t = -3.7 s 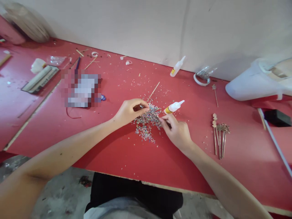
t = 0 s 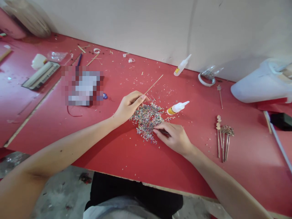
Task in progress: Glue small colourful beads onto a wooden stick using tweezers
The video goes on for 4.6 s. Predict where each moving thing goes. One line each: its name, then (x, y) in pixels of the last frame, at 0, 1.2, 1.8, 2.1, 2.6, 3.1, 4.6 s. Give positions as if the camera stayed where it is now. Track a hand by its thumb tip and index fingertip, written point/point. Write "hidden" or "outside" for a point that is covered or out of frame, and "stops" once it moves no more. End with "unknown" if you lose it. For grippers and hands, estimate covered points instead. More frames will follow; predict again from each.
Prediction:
metal tweezers: (160, 130) (166, 126) (166, 126) (166, 126) (165, 126) (165, 127) (161, 128)
right hand: (156, 131)/(155, 130) (164, 127)/(162, 125) (164, 127)/(160, 126) (164, 127)/(160, 125) (164, 126)/(159, 125) (164, 128)/(159, 126) (158, 129)/(155, 127)

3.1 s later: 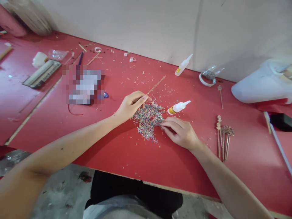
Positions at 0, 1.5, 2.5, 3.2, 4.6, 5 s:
metal tweezers: (166, 127) (162, 127) (159, 132) (161, 131) (159, 130) (159, 130)
right hand: (165, 127)/(160, 126) (159, 128)/(156, 126) (157, 132)/(153, 130) (160, 131)/(156, 130) (157, 131)/(153, 130) (157, 130)/(155, 129)

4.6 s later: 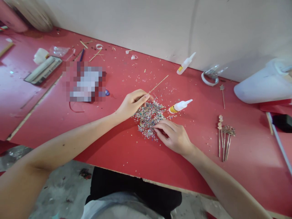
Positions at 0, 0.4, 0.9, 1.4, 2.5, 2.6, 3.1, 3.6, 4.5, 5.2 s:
metal tweezers: (160, 129) (160, 128) (160, 129) (162, 129) (162, 131) (164, 129) (163, 128) (165, 130) (168, 128) (168, 131)
right hand: (158, 129)/(154, 129) (158, 129)/(155, 128) (158, 129)/(155, 128) (159, 129)/(157, 128) (159, 132)/(159, 133) (160, 129)/(160, 130) (160, 130)/(160, 130) (163, 131)/(162, 132) (165, 129)/(163, 129) (166, 133)/(163, 133)

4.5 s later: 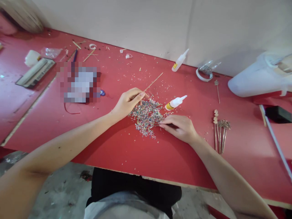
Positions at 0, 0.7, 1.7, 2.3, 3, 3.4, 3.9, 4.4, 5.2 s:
metal tweezers: (164, 125) (165, 128) (165, 126) (165, 125) (166, 126) (166, 126) (168, 125) (169, 129) (168, 128)
right hand: (161, 126)/(160, 126) (163, 130)/(159, 130) (163, 128)/(158, 128) (163, 126)/(159, 126) (164, 128)/(160, 128) (164, 128)/(160, 128) (167, 127)/(164, 126) (167, 130)/(165, 129) (166, 130)/(163, 129)

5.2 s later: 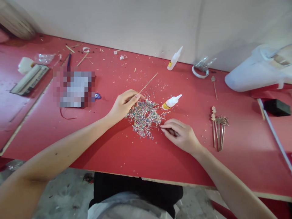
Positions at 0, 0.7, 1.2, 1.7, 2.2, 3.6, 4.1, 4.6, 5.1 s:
thin wooden stick: (144, 88) (144, 88) (144, 89) (144, 89) (147, 88) (152, 102) stops
metal tweezers: (166, 128) (165, 128) (165, 128) (165, 128) (168, 125) (160, 121) stops
left hand: (141, 95)/(145, 101) (142, 95)/(145, 101) (142, 95)/(145, 101) (142, 95)/(145, 101) (144, 108)/(150, 99) (147, 116)/(147, 118) stops
right hand: (164, 130)/(161, 129) (164, 130)/(160, 129) (164, 130)/(161, 129) (164, 129)/(160, 129) (166, 126)/(162, 125) (158, 122)/(154, 120) stops

